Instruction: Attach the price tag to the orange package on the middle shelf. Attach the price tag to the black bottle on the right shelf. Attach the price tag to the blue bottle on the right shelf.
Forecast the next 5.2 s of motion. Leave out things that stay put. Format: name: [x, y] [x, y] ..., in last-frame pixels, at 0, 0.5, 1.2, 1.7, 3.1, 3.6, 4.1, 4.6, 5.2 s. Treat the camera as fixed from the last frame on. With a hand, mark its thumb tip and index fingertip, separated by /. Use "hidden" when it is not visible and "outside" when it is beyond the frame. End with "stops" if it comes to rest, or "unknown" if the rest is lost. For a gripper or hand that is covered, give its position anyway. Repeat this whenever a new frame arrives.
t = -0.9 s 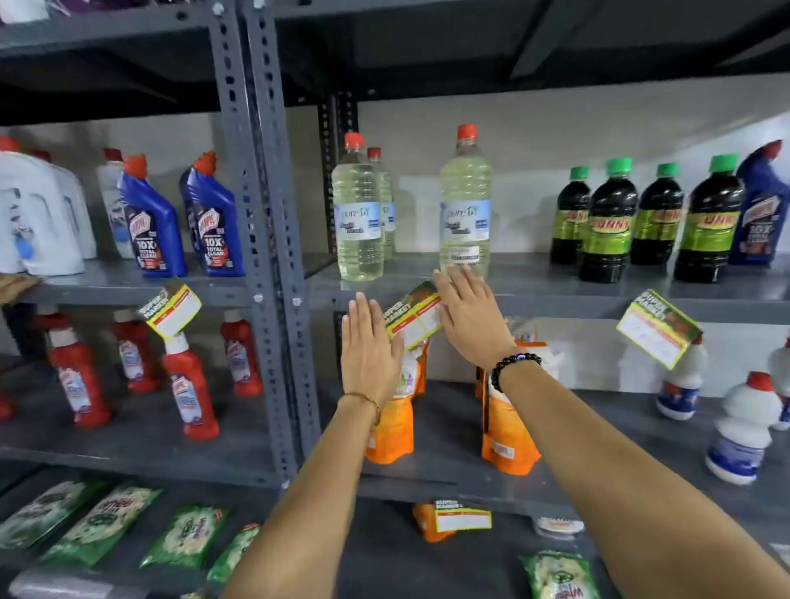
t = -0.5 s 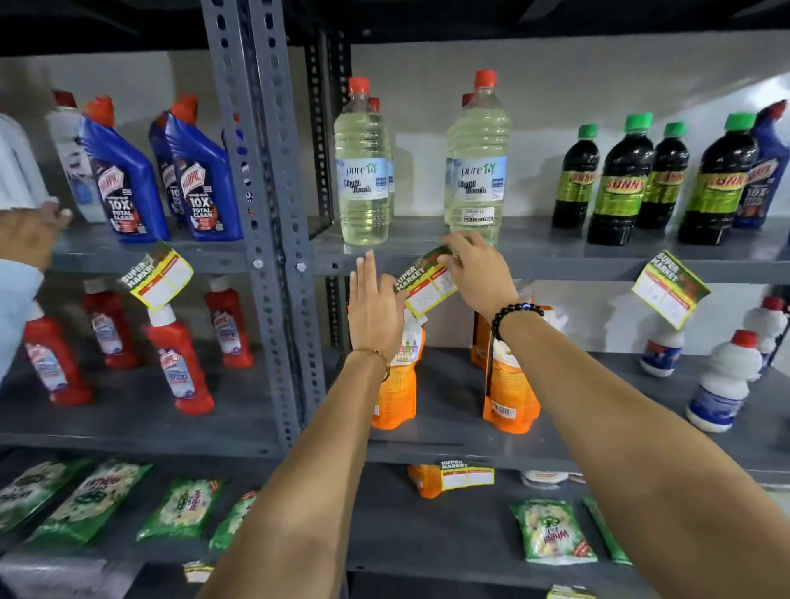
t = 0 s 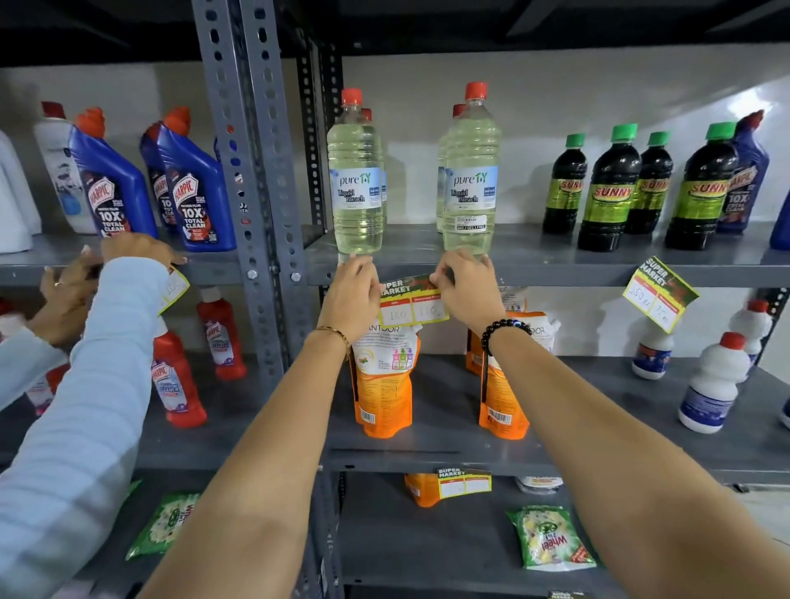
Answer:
yellow supermarket price tag: [410, 303] [406, 288] [404, 289] [411, 288] [440, 287] [440, 287] [440, 287] [440, 287] hidden
yellow supermarket price tag: [660, 294] [660, 294] [660, 294] [660, 294] [675, 304] [695, 291] stops
left hand: [377, 281]/[374, 289] [378, 258]/[372, 263] [404, 265]/[376, 254] [402, 266]/[377, 250] [660, 273]/[655, 281] [669, 265]/[666, 271] [682, 263]/[657, 247] [681, 263]/[661, 246] outside
right hand: [438, 273]/[441, 277] [439, 265]/[443, 272] [415, 262]/[445, 257] [425, 263]/[442, 248] [709, 289]/[703, 293] [727, 269]/[735, 273] [706, 266]/[741, 255] [702, 263]/[724, 248] outside

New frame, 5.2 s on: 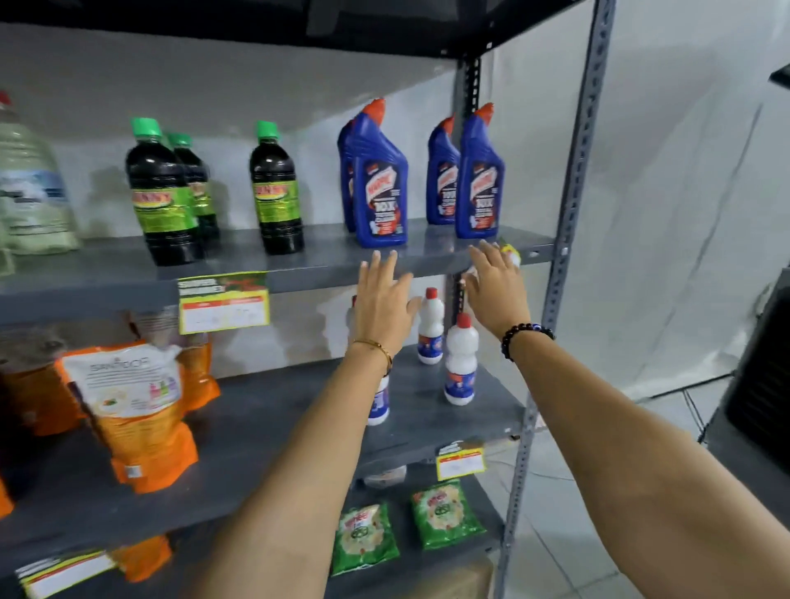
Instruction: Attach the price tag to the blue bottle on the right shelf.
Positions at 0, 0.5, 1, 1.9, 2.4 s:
yellow supermarket price tag: [509, 257] [477, 277] [469, 283] [450, 279] [448, 277]
left hand: [419, 293]/[406, 272] [462, 272]/[453, 272] [455, 262]/[449, 266] [440, 249]/[429, 249] [440, 250]/[424, 239]
right hand: [472, 271]/[475, 244] [508, 249]/[503, 234] [507, 258]/[512, 262] [490, 251]/[492, 251] [488, 250]/[493, 250]

